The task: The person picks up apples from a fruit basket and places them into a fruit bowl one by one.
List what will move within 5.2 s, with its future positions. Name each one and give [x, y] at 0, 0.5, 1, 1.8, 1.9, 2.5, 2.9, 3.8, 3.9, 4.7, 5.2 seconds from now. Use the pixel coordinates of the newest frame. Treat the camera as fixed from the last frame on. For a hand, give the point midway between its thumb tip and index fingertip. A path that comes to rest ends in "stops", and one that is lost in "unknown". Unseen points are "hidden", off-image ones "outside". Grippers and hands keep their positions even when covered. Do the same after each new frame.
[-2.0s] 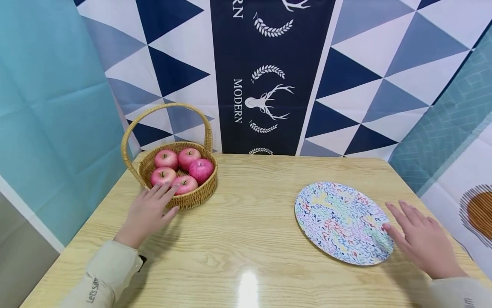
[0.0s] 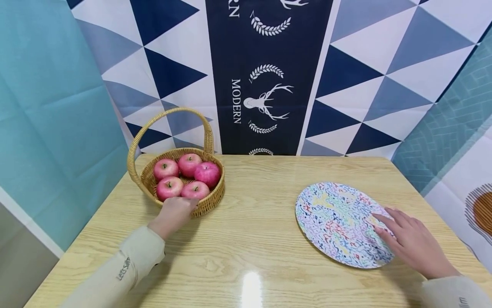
wicker basket with handle: [183, 183] [200, 191] [227, 198] [239, 206] stops
red apple: [195, 192] [216, 201] [241, 214] [249, 227] [249, 227] [249, 227] [249, 227] [249, 227] [249, 227] [246, 226] [245, 227]
dark pink apple: [207, 175] [225, 182] [253, 193] [264, 206] stops
left hand: [203, 206] [225, 218] [245, 231] [252, 247] [250, 247] [247, 264] [245, 265] [244, 263] [245, 263] stops
right hand: [382, 223] [383, 226] [387, 228] [386, 208] [387, 206] [344, 208] [316, 208] [266, 218] [263, 219] [247, 225] [249, 227]

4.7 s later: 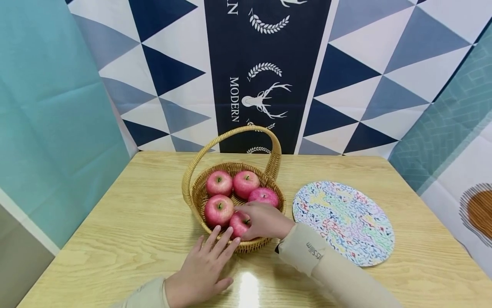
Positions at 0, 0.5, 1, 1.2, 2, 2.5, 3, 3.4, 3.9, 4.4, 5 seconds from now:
red apple: [243, 224] [242, 225] [242, 225] [241, 225] [242, 216] [252, 204] [262, 202] [262, 205] [275, 204] [285, 200] [293, 204]
right hand: [244, 224] [246, 226] [246, 227] [247, 226] [246, 215] [255, 200] [265, 196] [268, 201] [277, 204] [289, 200] [297, 204]

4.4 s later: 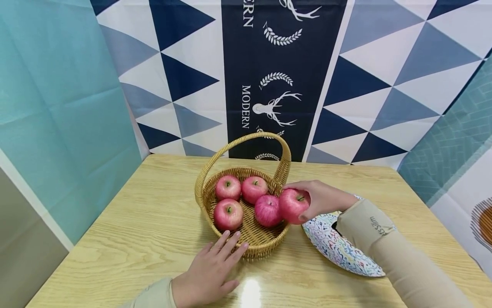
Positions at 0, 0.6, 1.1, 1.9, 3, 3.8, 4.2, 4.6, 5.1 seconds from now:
red apple: [294, 205] [302, 209] [311, 210] [324, 208] [338, 203] [364, 200] [372, 203] [374, 208] [373, 210]
right hand: [298, 205] [306, 210] [315, 210] [328, 208] [341, 202] [366, 199] [374, 201] [377, 205] [378, 205]

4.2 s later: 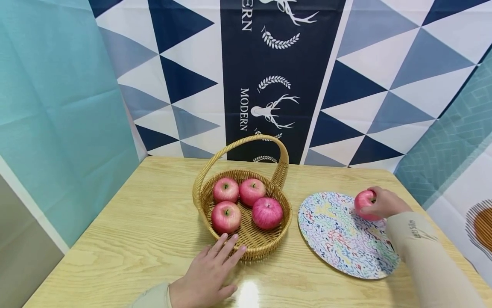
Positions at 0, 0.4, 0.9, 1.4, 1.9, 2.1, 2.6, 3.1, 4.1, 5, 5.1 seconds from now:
right hand: [371, 203] [373, 207] [374, 208] [376, 205] [380, 187] [376, 180] [339, 186] [306, 194] [279, 202] [270, 210] [269, 211]

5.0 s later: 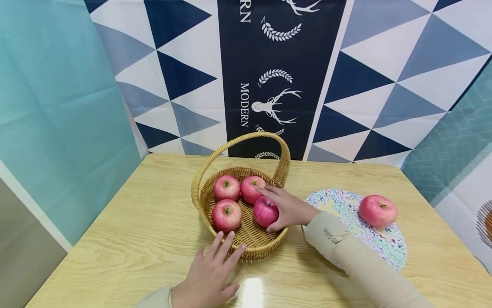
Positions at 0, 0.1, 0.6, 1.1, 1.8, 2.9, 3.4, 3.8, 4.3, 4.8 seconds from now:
dark pink apple: [267, 211] [267, 212] [263, 214] [259, 216] [254, 217] [255, 211] [256, 209] [255, 206] [254, 203] [258, 201]
right hand: [271, 208] [270, 209] [267, 211] [263, 212] [260, 218] [260, 213] [261, 210] [260, 208] [258, 205] [262, 203]

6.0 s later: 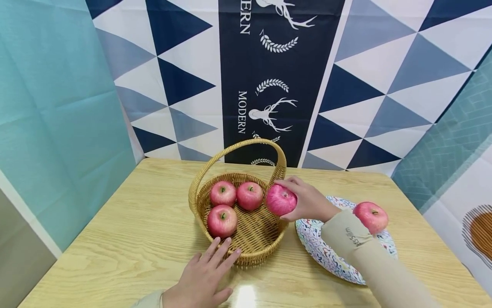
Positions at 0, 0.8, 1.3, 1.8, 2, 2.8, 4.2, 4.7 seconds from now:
dark pink apple: [281, 198] [305, 196] [321, 197] [332, 194] [340, 189] [336, 201] [324, 202] [323, 202]
right hand: [285, 200] [310, 197] [324, 200] [336, 194] [343, 190] [341, 198] [329, 200] [328, 201]

